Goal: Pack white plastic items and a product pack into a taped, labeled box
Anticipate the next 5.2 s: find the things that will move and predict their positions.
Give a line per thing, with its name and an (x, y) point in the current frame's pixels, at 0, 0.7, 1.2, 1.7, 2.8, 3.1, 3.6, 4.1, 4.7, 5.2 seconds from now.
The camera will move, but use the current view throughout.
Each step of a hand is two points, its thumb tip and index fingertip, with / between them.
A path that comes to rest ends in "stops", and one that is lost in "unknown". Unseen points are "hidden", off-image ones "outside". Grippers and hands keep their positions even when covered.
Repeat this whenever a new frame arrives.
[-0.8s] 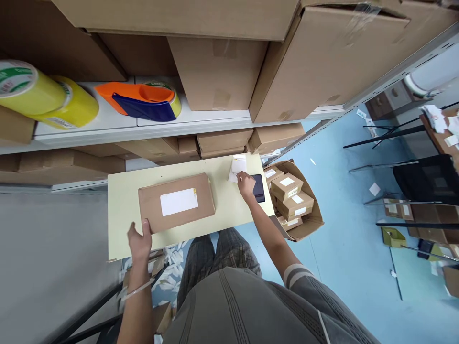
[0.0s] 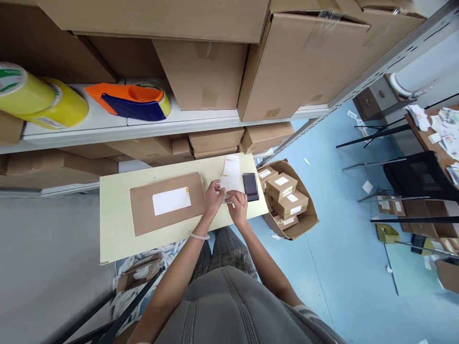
white label with yellow mark: (231, 185) (227, 188) (226, 191) (208, 231) (199, 232) (194, 229) (183, 227) (191, 226) (174, 217) (164, 233)
white label sheet: (232, 167) (228, 168) (231, 168) (225, 190) (235, 186) (232, 180) (229, 171) stops
left hand: (223, 188)/(221, 182) (218, 188)/(216, 190) (214, 201)/(212, 204) (206, 218)/(200, 213) (196, 213)/(193, 223) (187, 211)/(186, 221) (170, 214)/(175, 217) (170, 220)/(171, 217) (166, 220)/(169, 218) (158, 224)/(166, 220)
right hand: (231, 200)/(225, 203) (238, 190)/(234, 190) (237, 192)/(232, 196) (210, 205)/(213, 204) (213, 197)/(215, 199) (216, 190)/(214, 192) (190, 210)/(192, 209) (188, 212)/(194, 215) (168, 222)/(166, 216) (159, 225)/(154, 224)

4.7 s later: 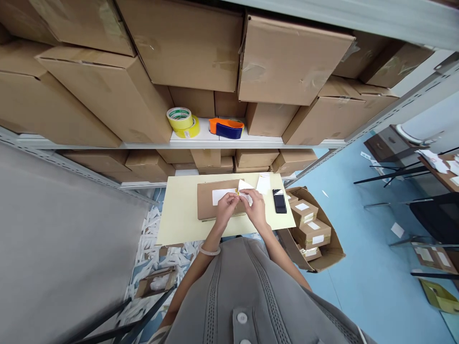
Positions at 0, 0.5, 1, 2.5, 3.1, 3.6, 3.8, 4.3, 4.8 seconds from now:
white label with yellow mark: (245, 196) (240, 203) (242, 205) (217, 187) (207, 199) (201, 201) (199, 204) (210, 201) (224, 184)
left hand: (240, 196)/(238, 199) (238, 196)/(238, 198) (240, 196)/(239, 199) (115, 260)/(114, 266) (129, 244)/(124, 243) (192, 204)/(192, 201) (191, 205)/(189, 205) (200, 204)/(201, 204) (212, 185)/(210, 188)
right hand: (243, 197)/(240, 194) (240, 196)/(236, 196) (241, 196)/(238, 197) (226, 182)/(228, 183) (215, 188)/(218, 189) (202, 213)/(200, 211) (207, 210)/(207, 204) (222, 200)/(227, 203) (235, 181)/(238, 183)

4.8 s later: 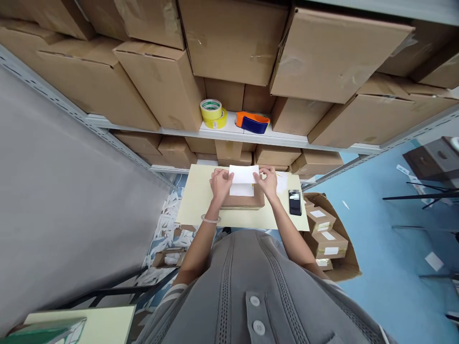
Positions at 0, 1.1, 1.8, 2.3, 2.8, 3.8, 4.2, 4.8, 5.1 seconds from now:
small taped cardboard box: (242, 192) (242, 192) (242, 192) (242, 192) (242, 192) (242, 192) (240, 191) (241, 187) (244, 182)
white label with yellow mark: (244, 175) (242, 188) (242, 188) (242, 188) (242, 188) (241, 187) (242, 189) (243, 184) (246, 181)
left hand: (232, 174)/(231, 176) (233, 188)/(232, 189) (233, 187)/(232, 189) (232, 187)/(228, 182) (231, 193)/(232, 183) (222, 198)/(219, 188) (217, 197)/(216, 193) (221, 193)/(222, 192) (222, 193)/(224, 191)
right hand: (255, 173)/(257, 175) (251, 188)/(253, 192) (251, 188)/(253, 191) (249, 190)/(254, 188) (252, 194)/(252, 183) (260, 194)/(265, 186) (263, 200)/(264, 198) (267, 193)/(264, 196) (272, 189)/(269, 193)

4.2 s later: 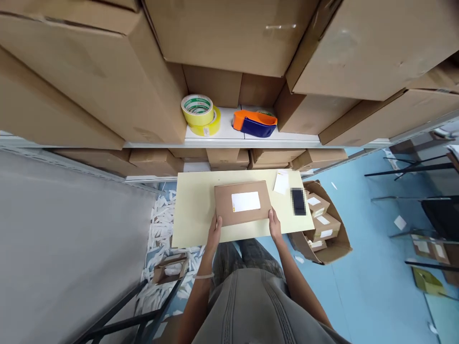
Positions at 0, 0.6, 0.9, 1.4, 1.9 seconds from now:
small taped cardboard box: (243, 203) (245, 199) (248, 195) (267, 206) (334, 231)
white label with yellow mark: (245, 202) (247, 197) (251, 195) (273, 207) (342, 232)
left hand: (219, 217)/(216, 208) (223, 214)/(223, 208) (226, 215)/(225, 207) (244, 226)/(242, 217) (318, 248)/(306, 236)
right hand: (271, 211)/(269, 206) (276, 206)/(271, 206) (283, 204)/(277, 204) (308, 220)/(296, 219) (381, 253)/(360, 251)

